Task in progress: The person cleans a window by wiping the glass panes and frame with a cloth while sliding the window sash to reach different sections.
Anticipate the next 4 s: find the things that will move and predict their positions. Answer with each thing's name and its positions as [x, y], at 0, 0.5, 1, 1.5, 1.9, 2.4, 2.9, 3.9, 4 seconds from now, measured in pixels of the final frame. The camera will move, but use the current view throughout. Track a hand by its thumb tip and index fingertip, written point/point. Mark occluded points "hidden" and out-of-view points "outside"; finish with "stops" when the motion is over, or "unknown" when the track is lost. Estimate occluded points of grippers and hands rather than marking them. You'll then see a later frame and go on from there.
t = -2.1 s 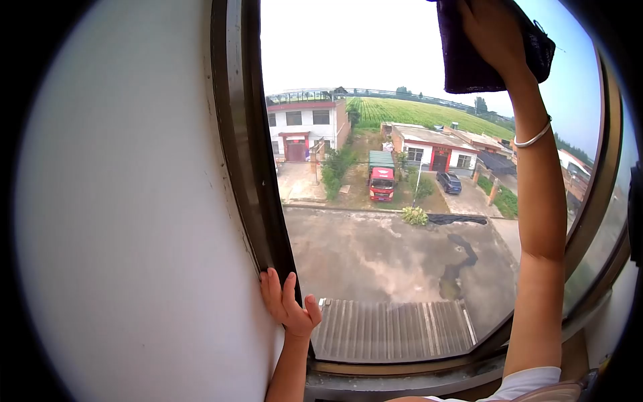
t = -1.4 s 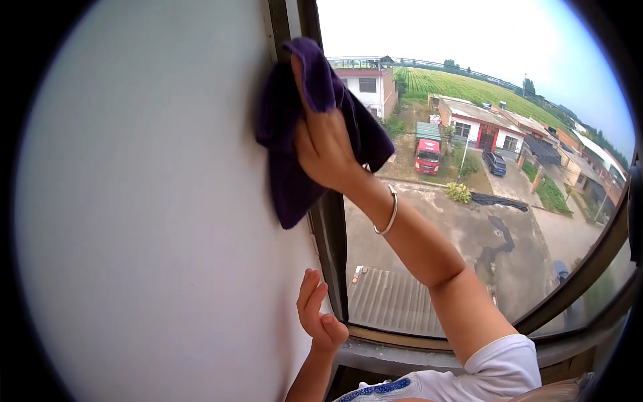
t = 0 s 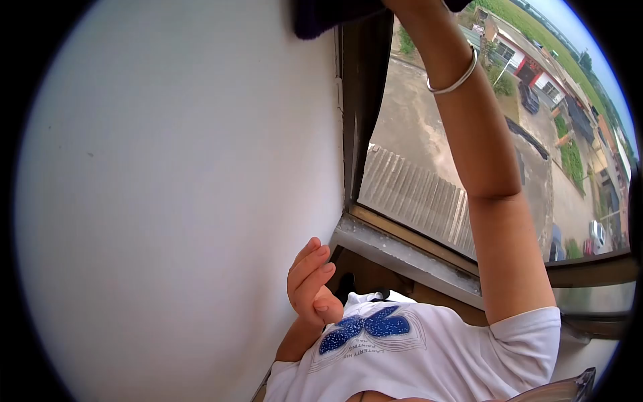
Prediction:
purple cleaning cloth: hidden [369, 185] [388, 215] [405, 140] [464, 8] [514, 208] hidden [485, 335] [482, 334]

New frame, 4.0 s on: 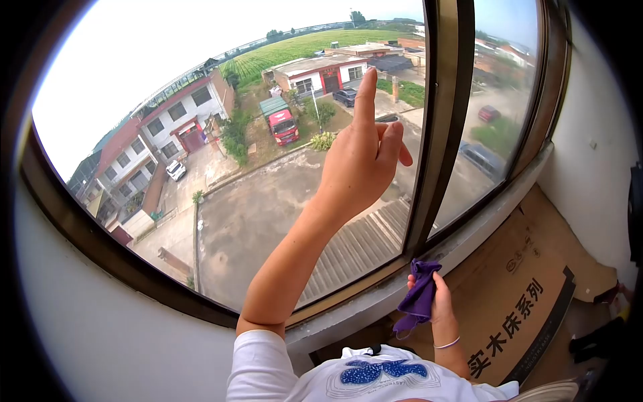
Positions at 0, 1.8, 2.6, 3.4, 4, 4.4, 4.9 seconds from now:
purple cleaning cloth: [419, 294] [276, 28] outside [393, 7] [408, 185] [400, 95] [357, 225]
left hand: [394, 135]/[365, 79] [161, 240]/[140, 234] [152, 249]/[133, 238] [150, 231]/[133, 221] [152, 232]/[134, 223] [152, 234]/[133, 225] [160, 237]/[139, 227]
right hand: [434, 272]/[419, 271] [210, 81]/[198, 49] outside outside [400, 194]/[410, 179] [389, 114]/[395, 92] [356, 236]/[338, 242]

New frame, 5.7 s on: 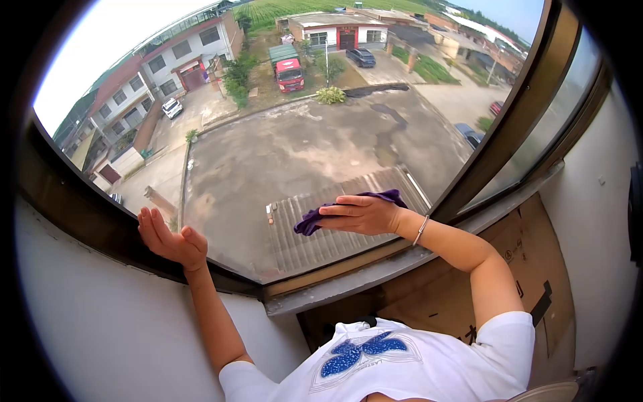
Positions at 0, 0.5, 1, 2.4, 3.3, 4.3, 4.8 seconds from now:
purple cleaning cloth: [347, 207] [409, 114] [196, 85] [266, 301] [151, 216] [459, 360] [460, 376]
left hand: [184, 228]/[151, 209] [185, 230]/[156, 211] [187, 258]/[154, 241] [256, 296]/[243, 287] [152, 209]/[124, 190] [458, 353]/[469, 348] [448, 361]/[448, 360]
right hand: [345, 222]/[319, 222] [415, 122]/[400, 112] unknown

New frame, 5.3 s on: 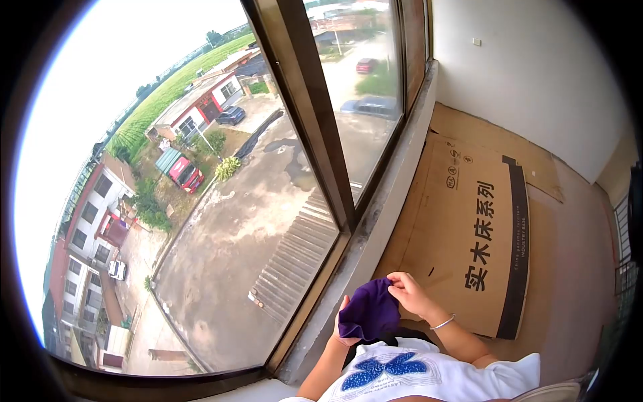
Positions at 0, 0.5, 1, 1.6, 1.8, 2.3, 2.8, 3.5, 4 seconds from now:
purple cleaning cloth: [370, 311] [283, 301] [46, 293] [96, 269] [227, 295] [66, 258] [276, 239] [263, 121] [330, 236]
left hand: [346, 295]/[376, 293] [253, 310]/[270, 288] [48, 266]/[35, 279] [124, 255]/[90, 263] [239, 282]/[230, 277] [82, 238]/[59, 235] [284, 248]/[286, 234] [286, 113]/[281, 94] [332, 240]/[334, 228]
right hand: [390, 288]/[388, 278] [357, 273]/[354, 273] [365, 254]/[362, 259] [351, 262]/[349, 266] [354, 270]/[352, 274] [374, 271]/[372, 274] [384, 272]/[381, 273] [418, 271]/[415, 273] [423, 279]/[421, 280]

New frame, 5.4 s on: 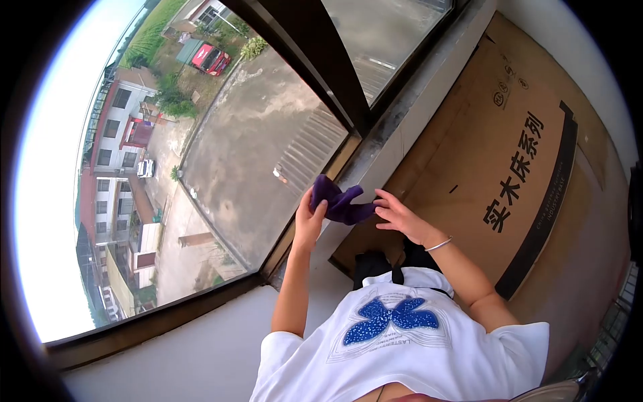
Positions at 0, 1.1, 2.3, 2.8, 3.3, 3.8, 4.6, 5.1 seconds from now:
purple cleaning cloth: [339, 202] [318, 133] [316, 178] [147, 176] [269, 227] [266, 216] [237, 259] [294, 211]
left hand: [325, 201]/[319, 186] [155, 303]/[140, 315] [133, 302]/[117, 315] [133, 303]/[116, 316] [135, 305]/[118, 317] [133, 307]/[118, 319] [136, 309]/[122, 317] [139, 309]/[125, 317]
right hand: [382, 205]/[375, 199] [317, 131]/[328, 118] [325, 179]/[312, 186] [167, 175]/[146, 191] [282, 226]/[271, 232] [280, 215]/[267, 222] [248, 255]/[238, 263] [306, 210]/[295, 213]

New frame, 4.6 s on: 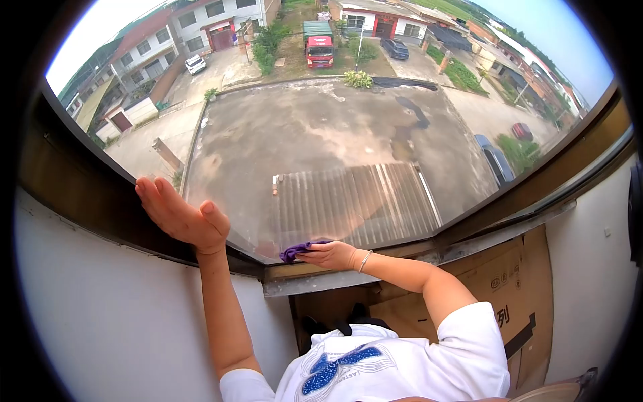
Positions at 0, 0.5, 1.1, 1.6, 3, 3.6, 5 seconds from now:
purple cleaning cloth: [301, 250] [359, 253] [313, 247] [214, 212] [344, 255] [457, 324] [425, 241]
left hand: [204, 200]/[157, 176] [203, 201]/[159, 180] [206, 201]/[159, 180] [243, 327]/[222, 313] [301, 360]/[291, 351] [318, 345]/[316, 337] [430, 241]/[427, 238]
right hand: [317, 257]/[300, 255] [371, 262]/[358, 255] [327, 257]/[310, 252] [236, 231]/[208, 232] [350, 265]/[343, 257] [465, 319]/[460, 315] [442, 380]/[438, 378]

